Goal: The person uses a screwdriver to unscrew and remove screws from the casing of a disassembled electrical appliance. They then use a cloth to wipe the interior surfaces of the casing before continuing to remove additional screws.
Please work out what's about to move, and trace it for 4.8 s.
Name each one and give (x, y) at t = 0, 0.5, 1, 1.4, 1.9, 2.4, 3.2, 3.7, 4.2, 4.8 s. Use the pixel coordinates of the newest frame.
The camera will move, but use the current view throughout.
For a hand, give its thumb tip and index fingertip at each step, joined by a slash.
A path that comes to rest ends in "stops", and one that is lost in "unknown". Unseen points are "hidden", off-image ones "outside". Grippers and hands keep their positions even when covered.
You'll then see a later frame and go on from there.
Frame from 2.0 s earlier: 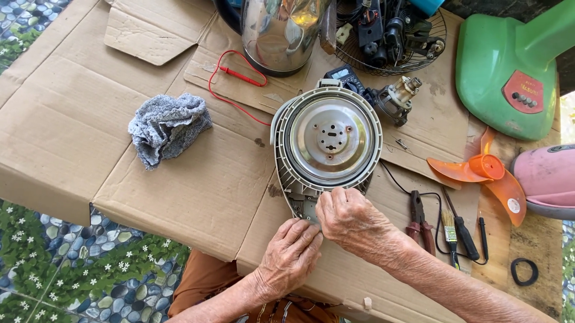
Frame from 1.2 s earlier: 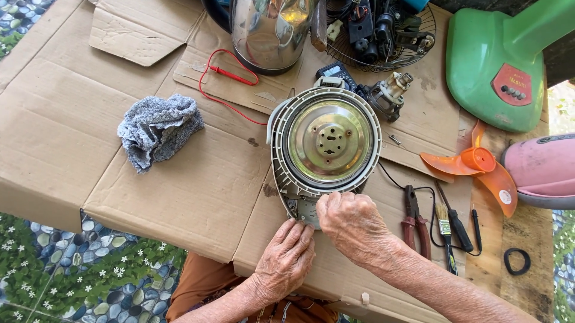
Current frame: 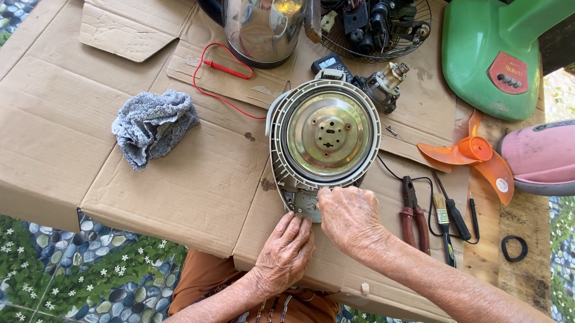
left hand: (310, 246)/(312, 231) (310, 245)/(311, 229) (309, 245)/(312, 228) (310, 246)/(312, 229) (309, 246)/(310, 230) (310, 247)/(312, 231) (306, 222)/(304, 203) (307, 200)/(301, 200) (309, 197)/(300, 204) (309, 195)/(297, 199)
right hand: (331, 208)/(335, 209) (327, 199)/(338, 206) (331, 189)/(337, 190) (325, 200)/(329, 199) (328, 197)/(330, 199) (331, 198)/(336, 198) (321, 206)/(326, 201) (310, 204)/(314, 195) (306, 200)/(306, 188) (286, 184)/(276, 182)

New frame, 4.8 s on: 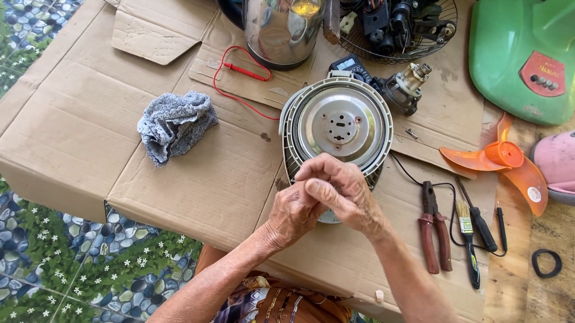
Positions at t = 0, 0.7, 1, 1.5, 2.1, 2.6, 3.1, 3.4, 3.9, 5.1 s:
screwdriver with brown handle: hidden hidden hidden (336, 193) (344, 209) hidden hidden hidden hidden (341, 206)
left hand: (327, 196)/(315, 199) (324, 196)/(313, 198) (327, 194)/(320, 194) (328, 192)/(314, 197) (331, 208)/(331, 191) (336, 207)/(339, 196) (320, 239)/(322, 220) stops
right hand: (305, 183)/(295, 181) (309, 165)/(300, 191) (322, 161)/(314, 182) (320, 195)/(318, 188) (324, 211)/(335, 200) (349, 214)/(347, 198) (356, 213)/(345, 198) (355, 213)/(346, 200) (351, 205)/(343, 202) (345, 208)/(352, 205)

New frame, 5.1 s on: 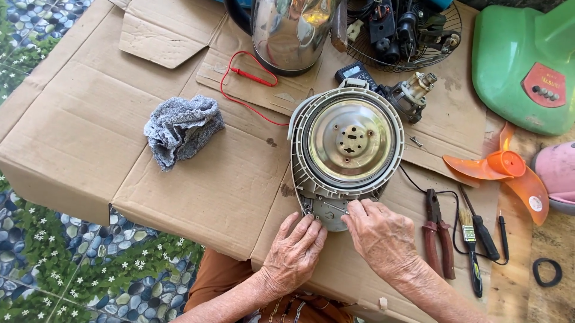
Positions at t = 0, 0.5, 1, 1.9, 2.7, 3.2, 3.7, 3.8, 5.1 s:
screwdriver with brown handle: (345, 212) (339, 206) (338, 205) (325, 201) (373, 225) (370, 223) (364, 230) (356, 224) (334, 213)
left hand: (319, 245)/(325, 226) (319, 247)/(325, 227) (319, 247)/(325, 227) (319, 247)/(324, 229) (317, 245)/(324, 227) (325, 243)/(340, 223) (327, 261)/(335, 230) (327, 258)/(333, 228) (326, 262)/(328, 232)
right hand: (349, 213)/(356, 211) (348, 210)/(352, 208) (348, 210)/(350, 206) (343, 211)/(344, 212) (380, 227)/(385, 231) (375, 230)/(374, 224) (361, 236)/(366, 225) (358, 231)/(364, 219) (343, 227)/(337, 211)

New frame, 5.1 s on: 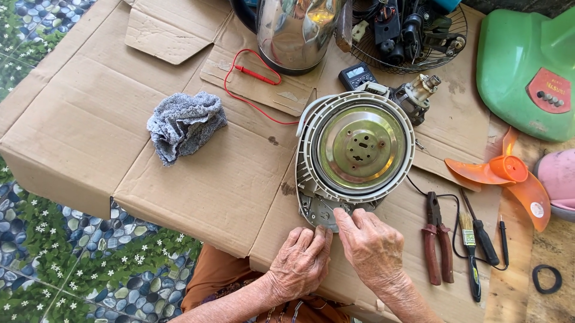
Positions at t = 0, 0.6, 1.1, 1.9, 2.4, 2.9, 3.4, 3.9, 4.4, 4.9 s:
gray appliance casing with round metal plate: (355, 153) (356, 153) (356, 153) (356, 150) (360, 155) (358, 151) (358, 153) (363, 155) (356, 150) (334, 147)
screwdriver with brown handle: (336, 210) (337, 208) (336, 211) (334, 218) (339, 216) (343, 227) (330, 233) (333, 237) (340, 234) (363, 229)
left hand: (327, 258)/(330, 228) (328, 258)/(331, 229) (328, 257)/(331, 230) (325, 254)/(324, 241) (318, 252)/(325, 226) (318, 250)/(324, 223) (303, 232)/(310, 214) (298, 152)/(305, 135) (296, 155)/(300, 149) (291, 181)/(280, 170)
right hand: (345, 224)/(339, 208) (349, 221)/(342, 208) (348, 222)/(341, 209) (339, 220)/(335, 212) (343, 224)/(343, 213) (342, 232)/(344, 218) (328, 238)/(331, 224) (330, 244)/(333, 231) (336, 241)/(340, 228) (362, 234)/(361, 223)

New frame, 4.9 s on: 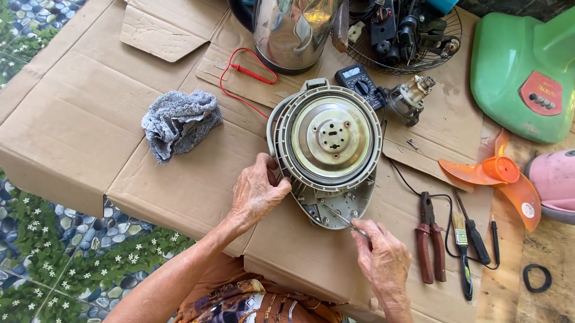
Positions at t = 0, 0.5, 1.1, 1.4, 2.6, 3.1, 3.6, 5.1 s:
gray appliance casing with round metal plate: (327, 147) (317, 153) (315, 152) (315, 152) (312, 148) (312, 152) (313, 152) (320, 155)
screwdriver with brown handle: (357, 229) (363, 224) (370, 218) (369, 219) (363, 221) (361, 220) (361, 220) (351, 218)
left hand: (285, 180)/(274, 170) (259, 122)/(248, 104) (260, 104)/(262, 111) (265, 84)/(267, 112) (273, 92)/(264, 105) (276, 93)/(271, 102) (279, 93)/(273, 100) (299, 95)/(286, 95)
right hand: (356, 234)/(354, 223) (365, 232)/(363, 221) (370, 226)/(369, 214) (370, 226)/(368, 215) (370, 229)/(369, 213) (373, 228)/(366, 214) (370, 228)/(364, 215) (375, 218)/(373, 210)

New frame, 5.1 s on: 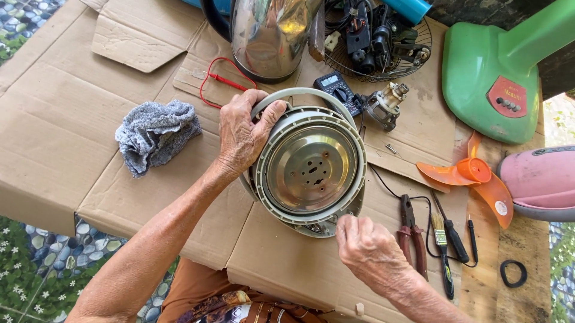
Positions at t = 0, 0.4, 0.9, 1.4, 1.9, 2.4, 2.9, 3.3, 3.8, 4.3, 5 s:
screwdriver with brown handle: (336, 224) (333, 228) (334, 230) (346, 226) (334, 224) (338, 228) (336, 227) (338, 225) (342, 222) (344, 226) (346, 230)
left hand: (282, 104)/(269, 104) (285, 106)/(272, 102) (283, 110)/(270, 101) (277, 111)/(264, 102) (275, 109)/(264, 101) (276, 109)/(265, 102) (276, 111)/(264, 103) (274, 110)/(264, 103) (275, 106)/(262, 103) (271, 109)/(261, 105) (270, 109)/(261, 107)
right hand: (359, 223)/(357, 216) (352, 231)/(348, 217) (350, 237)/(350, 221) (346, 232)/(349, 239) (353, 226)/(349, 213) (340, 233)/(343, 236) (338, 230)/(352, 232) (347, 222)/(350, 217) (342, 225)/(348, 234) (348, 223)/(342, 219) (353, 233)/(356, 229)

